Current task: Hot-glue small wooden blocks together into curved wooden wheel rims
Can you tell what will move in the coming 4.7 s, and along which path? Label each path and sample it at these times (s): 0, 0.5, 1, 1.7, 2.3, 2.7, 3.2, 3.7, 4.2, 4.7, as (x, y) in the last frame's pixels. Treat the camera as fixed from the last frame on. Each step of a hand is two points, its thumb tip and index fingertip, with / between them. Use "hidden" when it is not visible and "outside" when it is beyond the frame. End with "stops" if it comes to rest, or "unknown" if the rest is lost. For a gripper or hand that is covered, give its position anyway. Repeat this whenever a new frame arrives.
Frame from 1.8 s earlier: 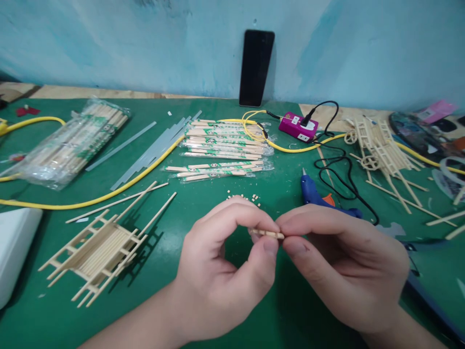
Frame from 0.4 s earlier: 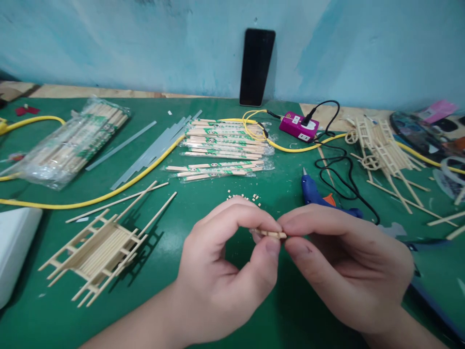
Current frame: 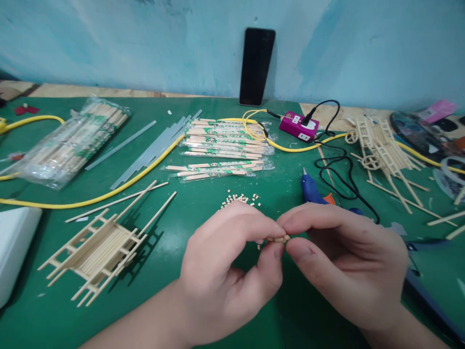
curved wooden wheel rim segment: (276, 239) (276, 242) (281, 241) (289, 249) (296, 255) (301, 255) (283, 237) (280, 236) (286, 228) (285, 234)
left hand: (281, 242)/(295, 246) (278, 244)/(295, 249) (275, 243)/(291, 240) (280, 245)/(301, 243) (286, 247)/(305, 249) (283, 247)/(306, 252) (280, 235)/(296, 237) (284, 242)/(299, 235) (272, 230)/(302, 231) (279, 242)/(304, 238)
right hand: (280, 237)/(285, 238) (278, 235)/(285, 237) (279, 233)/(284, 243) (291, 255)/(293, 251) (296, 250)/(295, 250) (302, 249)/(290, 250) (302, 222)/(288, 240) (279, 234)/(293, 244) (287, 224)/(289, 230) (288, 234)/(293, 241)

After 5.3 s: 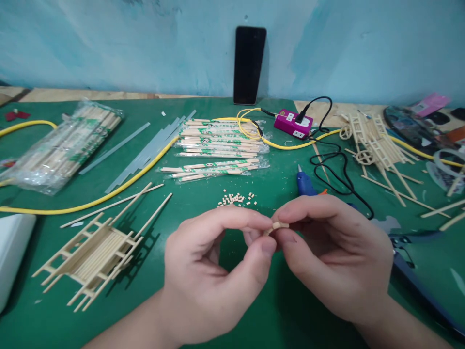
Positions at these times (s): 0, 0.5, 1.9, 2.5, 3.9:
curved wooden wheel rim segment: (276, 227) (281, 234) (269, 240) (270, 232) (264, 217)
left hand: (270, 239)/(277, 234) (279, 248)/(288, 243) (278, 245)/(284, 247) (281, 239)/(275, 241) (267, 206)/(268, 214)
right hand: (277, 228)/(280, 225) (282, 234)/(282, 241) (283, 240)/(283, 251) (280, 233)/(279, 239) (267, 223)/(270, 232)

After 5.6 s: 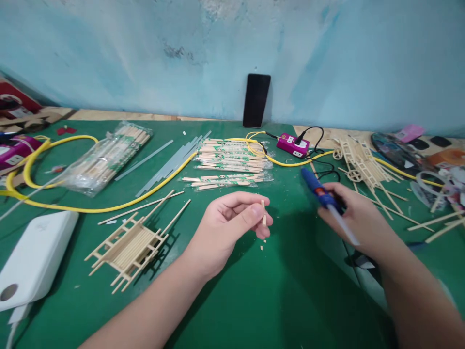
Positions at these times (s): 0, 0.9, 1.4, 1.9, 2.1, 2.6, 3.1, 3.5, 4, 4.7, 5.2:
curved wooden wheel rim segment: (264, 213) (276, 224) (277, 226) (277, 227) (278, 227) (277, 228) (277, 228) (278, 227) (277, 227) (234, 186) (217, 177)
blue hot glue gun: (321, 194) (330, 216) (338, 235) (337, 232) (337, 233) (337, 231) (337, 231) (337, 231) (337, 231) (323, 197) (302, 210)
left hand: (271, 205)/(268, 206) (280, 216)/(282, 217) (278, 220)/(282, 219) (277, 224)/(284, 220) (277, 225)/(284, 220) (277, 226)/(284, 219) (277, 224)/(285, 219) (277, 224)/(284, 219) (276, 223)/(285, 219) (233, 179)/(234, 177) (217, 170)/(217, 171)

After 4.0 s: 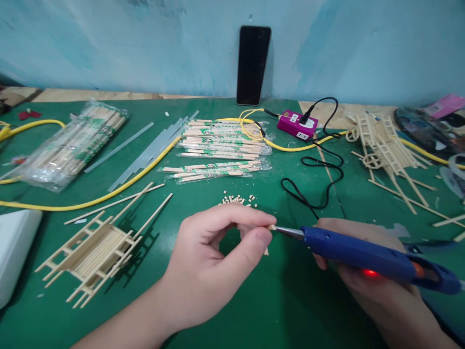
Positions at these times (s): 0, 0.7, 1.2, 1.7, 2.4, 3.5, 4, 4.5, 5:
curved wooden wheel rim segment: (269, 238) (207, 182) (179, 169) (173, 164) (207, 185) (262, 236) (262, 239) (263, 242) (260, 243)
blue hot glue gun: (362, 253) (336, 192) (306, 211) (289, 232) stops
small wooden block: hidden hidden hidden hidden hidden (277, 227) (271, 237) (269, 241) (268, 243)
left hand: (268, 230)/(281, 228) (204, 171)/(207, 168) (177, 157)/(179, 160) (171, 153)/(172, 155) (209, 175)/(206, 180) (262, 234)/(265, 241) (266, 237)/(266, 242) (267, 241)/(267, 247) (264, 241)/(264, 247)
right hand: (326, 251)/(323, 270) (330, 209)/(325, 188) (326, 219)/(313, 205) (220, 211)/(220, 216) (263, 209)/(259, 217) (274, 230)/(281, 229) (268, 239)/(273, 240) (264, 241)/(269, 242) (262, 243)/(267, 249)

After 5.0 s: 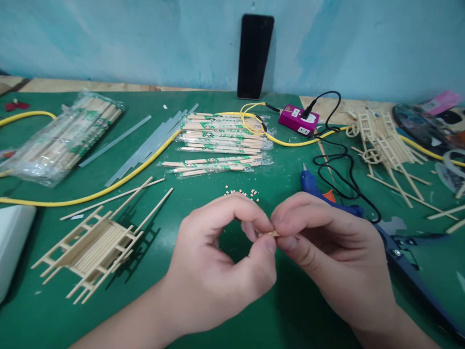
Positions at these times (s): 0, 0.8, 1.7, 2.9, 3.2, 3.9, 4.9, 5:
curved wooden wheel rim segment: (268, 235) (269, 233) (271, 234) (270, 229) (271, 226) (294, 196) stops
small wooden block: (276, 234) (276, 233) (278, 233) (279, 223) (280, 219) (305, 190) stops
left hand: (271, 233)/(272, 238) (272, 234)/(269, 239) (274, 240)/(271, 242) (266, 228)/(274, 233) (266, 227)/(273, 218) (204, 172)/(205, 192) (237, 188)/(238, 213) (234, 185)/(239, 214)
right hand: (270, 235)/(277, 239) (271, 236)/(279, 227) (281, 234)/(280, 237) (269, 241)/(263, 244) (268, 236)/(265, 239) (282, 215)/(283, 217) stops

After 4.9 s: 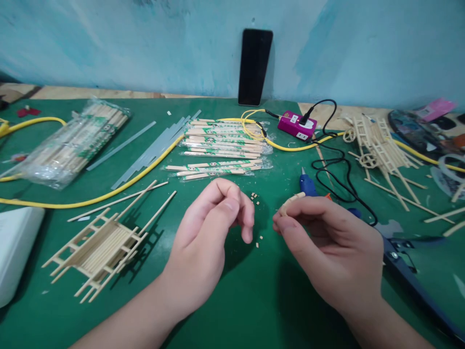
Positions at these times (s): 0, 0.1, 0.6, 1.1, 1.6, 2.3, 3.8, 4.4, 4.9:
curved wooden wheel rim segment: (291, 201) (291, 201) (290, 200) (295, 194) (346, 170) (289, 207) (280, 212) (292, 223) (292, 222)
small wooden block: (302, 195) (302, 195) (301, 194) (305, 188) (359, 166) (300, 203) (289, 205) (301, 213) (299, 211)
left hand: (239, 191)/(240, 214) (236, 188)/(241, 215) (241, 189)/(241, 245) (228, 182)/(221, 193) (197, 168)/(178, 178) (218, 187)/(253, 223) (241, 194)/(249, 197) (255, 204)/(277, 188) (189, 169)/(194, 136)
right hand: (279, 218)/(281, 220) (280, 219)/(283, 221) (280, 220)/(282, 222) (284, 210)/(286, 213) (322, 185)/(327, 190) (275, 226)/(279, 230) (271, 229)/(276, 238) (279, 241)/(284, 250) (277, 240)/(283, 246)

